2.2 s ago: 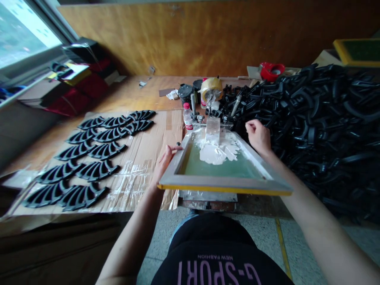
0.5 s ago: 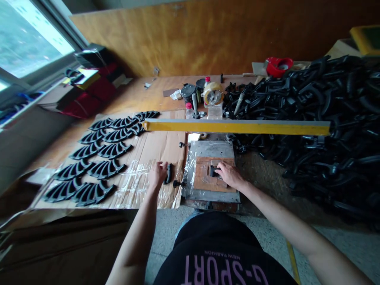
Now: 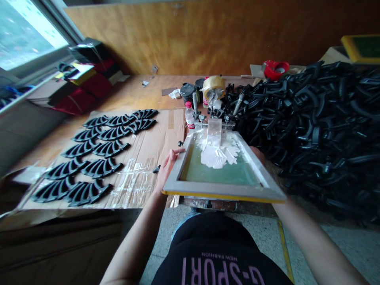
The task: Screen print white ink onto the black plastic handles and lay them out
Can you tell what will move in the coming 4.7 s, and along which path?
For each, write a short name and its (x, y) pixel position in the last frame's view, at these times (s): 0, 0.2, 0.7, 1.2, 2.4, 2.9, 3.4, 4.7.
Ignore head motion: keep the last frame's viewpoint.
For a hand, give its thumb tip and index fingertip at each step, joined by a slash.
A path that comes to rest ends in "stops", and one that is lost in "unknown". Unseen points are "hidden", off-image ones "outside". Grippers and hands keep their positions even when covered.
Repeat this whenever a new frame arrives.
screen printing frame with yellow edge: (218, 164) (215, 170) (213, 168) (217, 169) (223, 126) (223, 126) (216, 168) (217, 164)
clear block squeegee: (214, 130) (214, 130) (219, 169) (212, 144) (216, 112) stops
left hand: (174, 150)/(184, 151) (189, 171)/(183, 161) (190, 172)/(188, 166) (187, 168)/(183, 161) unknown
right hand: (240, 152)/(236, 152) (224, 144)/(225, 130) (219, 174)/(218, 177) (212, 150)/(209, 136) (254, 145)/(249, 145) (231, 168)/(226, 165) (239, 157)/(234, 158) (233, 123)/(235, 112)

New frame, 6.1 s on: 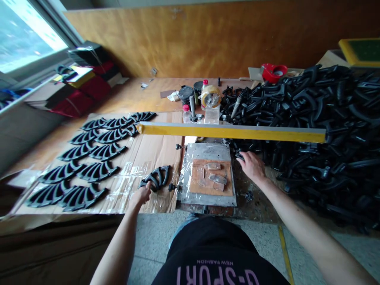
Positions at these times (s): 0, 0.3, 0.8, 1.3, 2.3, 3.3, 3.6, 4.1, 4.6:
screen printing frame with yellow edge: (226, 133) (226, 133) (213, 174) (211, 172) (230, 125) (232, 128) stops
clear block squeegee: (212, 116) (212, 116) (212, 116) (214, 177) hidden hidden hidden hidden (211, 120)
black plastic handle: hidden (206, 170) hidden hidden (216, 173) (141, 190) (143, 188) stops
left hand: (153, 180)/(152, 189) (160, 137)/(170, 139) (182, 176)/(182, 168) (186, 178)/(185, 173) (159, 132)/(176, 132) (149, 185)/(154, 195) (149, 189)/(144, 189) (152, 187)/(151, 185) (152, 186)/(152, 180)
right hand: (237, 159)/(238, 154) (202, 180)/(201, 169) (235, 146)/(236, 137) (216, 179)/(215, 183) (231, 154)/(233, 155) (250, 154)/(243, 152) (226, 171)/(216, 164) (194, 176)/(191, 177) (165, 182)/(165, 176)

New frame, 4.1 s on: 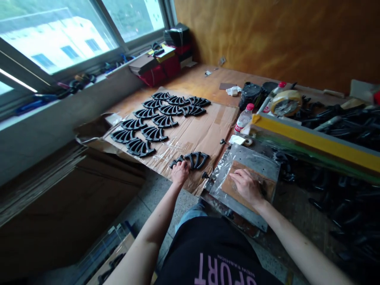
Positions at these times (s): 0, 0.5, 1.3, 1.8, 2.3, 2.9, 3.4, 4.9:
screen printing frame with yellow edge: (315, 142) (315, 142) (315, 142) (315, 142) (315, 142) (315, 142) (251, 186) (290, 166)
black plastic handle: (204, 160) (205, 159) (205, 160) (206, 149) (195, 125) stops
black plastic handle: (199, 159) (198, 158) (198, 158) (200, 145) (190, 123) stops
black plastic handle: (193, 160) (192, 158) (192, 157) (195, 142) (186, 122) stops
black plastic handle: (186, 160) (185, 157) (185, 157) (189, 139) (181, 121) stops
black plastic handle: (178, 163) (179, 162) (179, 162) (184, 140) (176, 122) stops
black plastic handle: (261, 187) (252, 183) (252, 183) (252, 183) (252, 183) (246, 181) hidden (199, 156)
left hand: (188, 166)/(187, 164) (188, 166)/(189, 161) (197, 170)/(194, 161) (197, 155)/(197, 147) (189, 129)/(187, 124) (210, 131)/(209, 128) (231, 160)/(231, 160) (235, 126)/(244, 133)
right hand: (234, 178)/(229, 177) (200, 167)/(200, 163) (201, 167)/(200, 162) (199, 157)/(198, 151) (192, 153)/(190, 147) (236, 187)/(237, 172) (300, 185)/(293, 178) (296, 172)/(295, 173)

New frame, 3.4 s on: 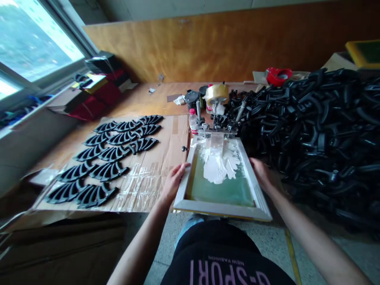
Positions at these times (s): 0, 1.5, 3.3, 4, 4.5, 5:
screen printing frame with yellow edge: (220, 176) (233, 147) (237, 145) stops
black plastic handle: hidden hidden (269, 171) (220, 175) stops
folded white tissue: (195, 142) (195, 142) (195, 142) (195, 142) (196, 141) (190, 149)
left hand: (185, 165)/(190, 163) (170, 136)/(185, 138) (165, 186)/(165, 192) (168, 163)/(169, 166) (195, 141)/(195, 137) (186, 150)/(186, 152)
right hand: (245, 158)/(240, 155) (239, 150)/(241, 151) (262, 169)/(266, 169) (224, 178)/(217, 174) unknown

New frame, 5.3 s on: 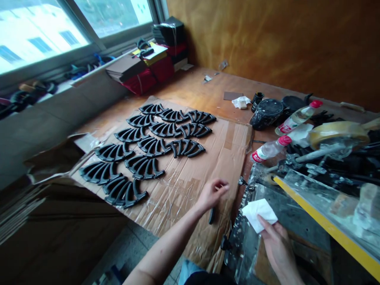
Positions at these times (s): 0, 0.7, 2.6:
folded white tissue: (259, 215) (263, 223) (281, 234)
clear bottle with pink cap and label: (270, 150) (270, 150) (269, 137)
left hand: (225, 185)/(224, 184) (176, 155)/(174, 153) (270, 150)/(262, 135)
right hand: (259, 214)/(257, 206) (260, 218)/(259, 214) (285, 236)/(285, 231)

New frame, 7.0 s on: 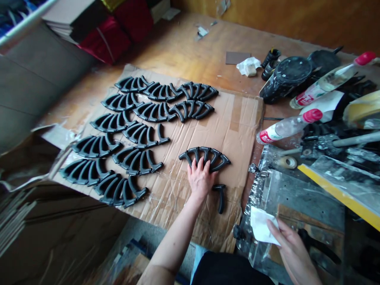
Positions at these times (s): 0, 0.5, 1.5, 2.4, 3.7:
black plastic handle: (222, 163) (223, 162) (223, 163) (211, 144) (204, 137)
black plastic handle: (214, 159) (215, 158) (216, 158) (205, 141) hidden
black plastic handle: (206, 156) (206, 155) (207, 155) (197, 137) hidden
black plastic handle: (197, 155) (197, 155) (198, 154) (190, 135) hidden
black plastic handle: (188, 158) (188, 158) (188, 158) (179, 136) (173, 135)
left hand: (214, 172)/(209, 160) (215, 172)/(210, 161) (214, 172)/(209, 161) (202, 153)/(199, 143) (212, 117)/(207, 113)

